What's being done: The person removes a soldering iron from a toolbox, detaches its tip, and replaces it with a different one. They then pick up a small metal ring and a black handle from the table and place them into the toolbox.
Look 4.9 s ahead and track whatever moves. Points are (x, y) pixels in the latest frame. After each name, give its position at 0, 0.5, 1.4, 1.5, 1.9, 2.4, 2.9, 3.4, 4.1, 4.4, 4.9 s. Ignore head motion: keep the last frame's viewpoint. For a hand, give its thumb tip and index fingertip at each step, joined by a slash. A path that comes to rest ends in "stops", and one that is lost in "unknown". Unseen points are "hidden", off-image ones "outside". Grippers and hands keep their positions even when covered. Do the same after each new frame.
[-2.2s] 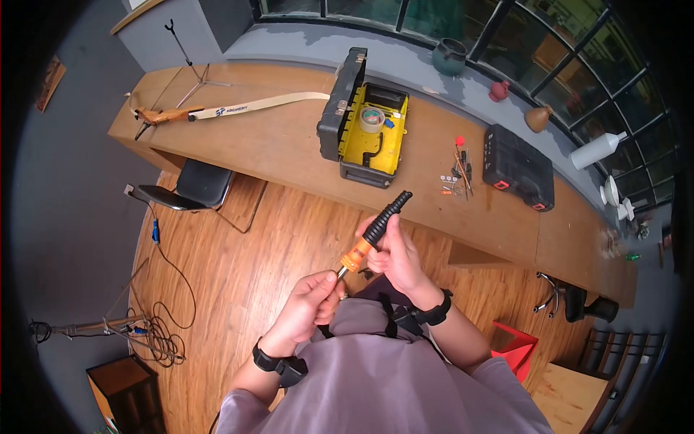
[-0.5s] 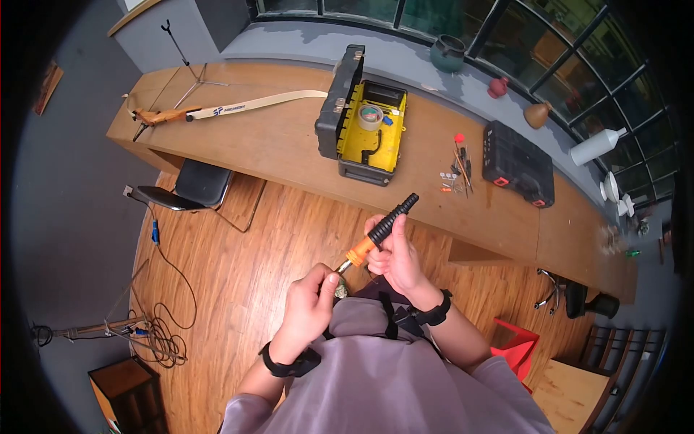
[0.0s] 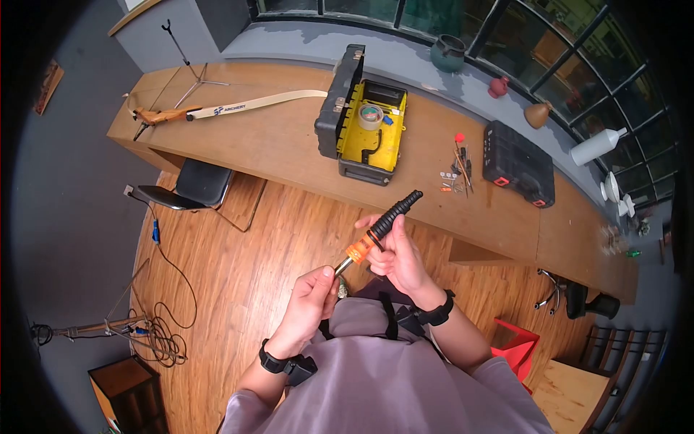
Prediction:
left hand: (329, 268)/(333, 294) (326, 266)/(331, 289) (330, 271)/(322, 276) (331, 277)/(322, 276) (323, 272)/(325, 286) (314, 267)/(321, 283) (314, 267)/(316, 280) (329, 277)/(322, 289) (312, 266)/(311, 276) (322, 272)/(315, 280) (311, 263)/(315, 292)
right hand: (404, 214)/(362, 229) (399, 220)/(362, 234) (390, 223)/(360, 234) (397, 219)/(367, 229) (388, 225)/(363, 228) (384, 228)/(363, 229) (378, 230)/(359, 228) (380, 227)/(361, 225) (377, 229)/(359, 227) (378, 228)/(360, 225) (372, 232)/(359, 229)

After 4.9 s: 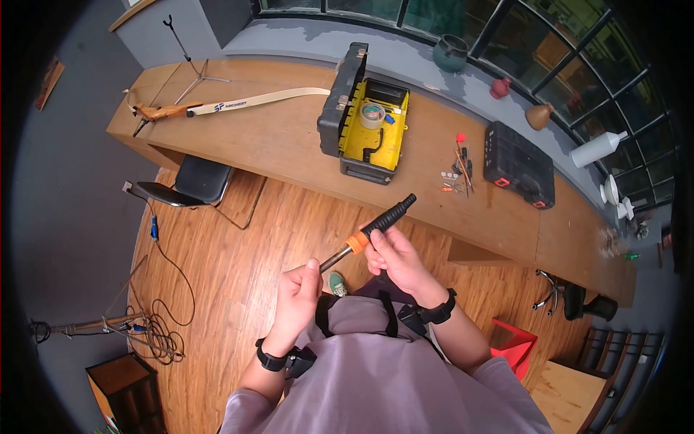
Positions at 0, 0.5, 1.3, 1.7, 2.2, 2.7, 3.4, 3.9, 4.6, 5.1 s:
black and orange soldering iron: (367, 232) (364, 236) (366, 230) (366, 231) (369, 231) (380, 227) (421, 210) (468, 183) (518, 217) (509, 203)
left hand: (313, 262)/(316, 291) (315, 266)/(310, 279) (319, 263)/(318, 275) (312, 256)/(318, 277) (317, 254)/(324, 268) (335, 258)/(330, 259) (391, 234)/(386, 223) (462, 194)/(458, 180) (453, 187)/(449, 184) (450, 189)/(445, 187)
right hand: (375, 231)/(362, 229) (370, 235)/(364, 239) (372, 234)/(365, 230) (371, 241)/(360, 223) (372, 241)/(360, 226) (382, 239)/(373, 222) (421, 215)/(418, 211) (464, 189)/(463, 185) (517, 219)/(515, 213) (511, 205)/(505, 201)

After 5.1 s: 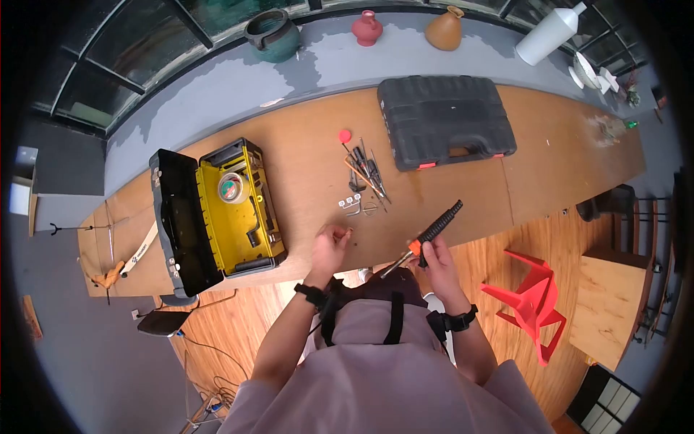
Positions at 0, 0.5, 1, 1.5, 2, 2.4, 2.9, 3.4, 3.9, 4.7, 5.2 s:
black and orange soldering iron: (425, 237) (382, 236) (348, 246) (348, 234) (344, 240) (338, 243) (342, 242) (339, 244) (337, 247) (342, 244) (335, 239)
small brass-colored metal piece: (347, 232) (321, 264) (328, 259) (325, 263) (326, 260) (327, 265) (327, 268) (323, 267) (325, 269) (328, 271) (318, 263)
left hand: (349, 234)/(342, 235) (323, 269)/(319, 264) (328, 271)/(325, 263) (326, 275)/(320, 267) (328, 274)/(320, 262) (328, 274)/(321, 267) (330, 277)/(323, 274) (321, 279)/(317, 274) (319, 278)/(317, 275) (319, 275)/(322, 274) (311, 268)/(310, 267)
right hand: (427, 243)/(419, 234) (383, 243)/(374, 235) (357, 251)/(341, 243) (356, 237)/(338, 230) (348, 247)/(331, 235) (334, 266)/(326, 240) (330, 271)/(330, 237) (327, 269)/(328, 243) (327, 269)/(328, 248) (331, 268)/(330, 239) (323, 264)/(325, 232)

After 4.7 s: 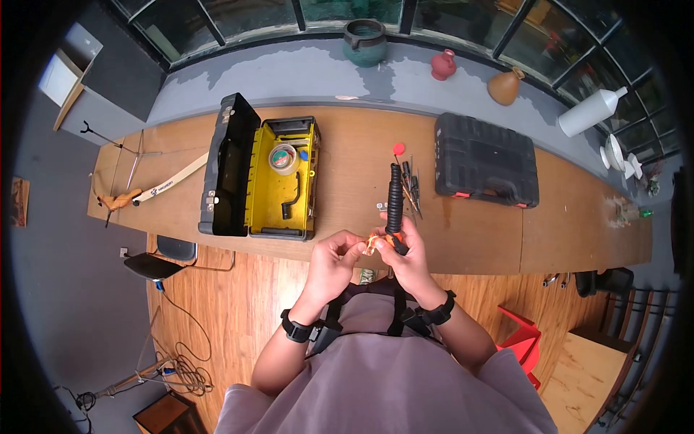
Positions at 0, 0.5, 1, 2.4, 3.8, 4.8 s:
black and orange soldering iron: (394, 222) (387, 219) (392, 220) (388, 217) (381, 217) (377, 216)
right hand: (378, 241)/(383, 216) (369, 237)/(379, 210) (374, 236)/(387, 215) (373, 238)/(381, 215) (365, 236)/(377, 216) (363, 236)/(369, 218)

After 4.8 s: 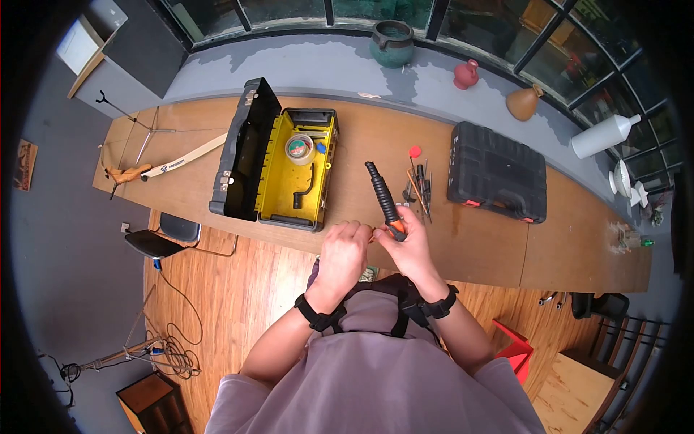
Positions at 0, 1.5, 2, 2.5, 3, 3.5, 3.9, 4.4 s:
black and orange soldering iron: (391, 213) (391, 223) (391, 222) (374, 215) (344, 188) (349, 179) (345, 193) (342, 190)
small brass-colored metal piece: (373, 235) (377, 236) (360, 232) (290, 170) stops
curved black handle: (309, 189) (309, 189) (309, 189) (309, 189) (306, 163) (295, 157) (282, 116) (282, 113)
left hand: (367, 239)/(367, 237) (369, 238)/(368, 236) (355, 233)/(355, 232) (304, 190)/(297, 186) (303, 176)/(299, 174) (296, 161)/(294, 166) (291, 136)/(284, 135) (294, 139)/(285, 139)
right hand: (376, 231)/(384, 214) (377, 243)/(384, 222) (377, 242)/(384, 225) (363, 225)/(369, 219) (337, 187)/(335, 184) (355, 172)/(340, 171) (348, 186)/(340, 189) (341, 190)/(341, 187)

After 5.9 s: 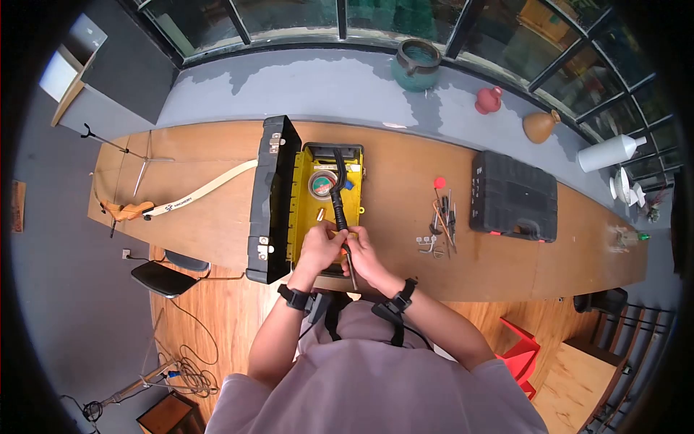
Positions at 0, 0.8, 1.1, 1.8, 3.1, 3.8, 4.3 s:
curved black handle: (340, 174) (349, 189) (348, 190) (354, 181) stops
orange pencil: (441, 221) (441, 221) (441, 221) (441, 221) (441, 220) (365, 226) hidden
left hand: (343, 229)/(335, 230) (339, 225)/(332, 223) (338, 233)/(331, 231) (347, 240)/(341, 228) (336, 270)/(333, 260) (366, 255)/(366, 255) (324, 250)/(319, 249)
right hand: (348, 232)/(345, 230) (339, 224)/(331, 229) (348, 218)/(330, 228) (345, 242)/(340, 235) (450, 235)/(453, 233) (369, 245)/(365, 242) (427, 243)/(431, 234)

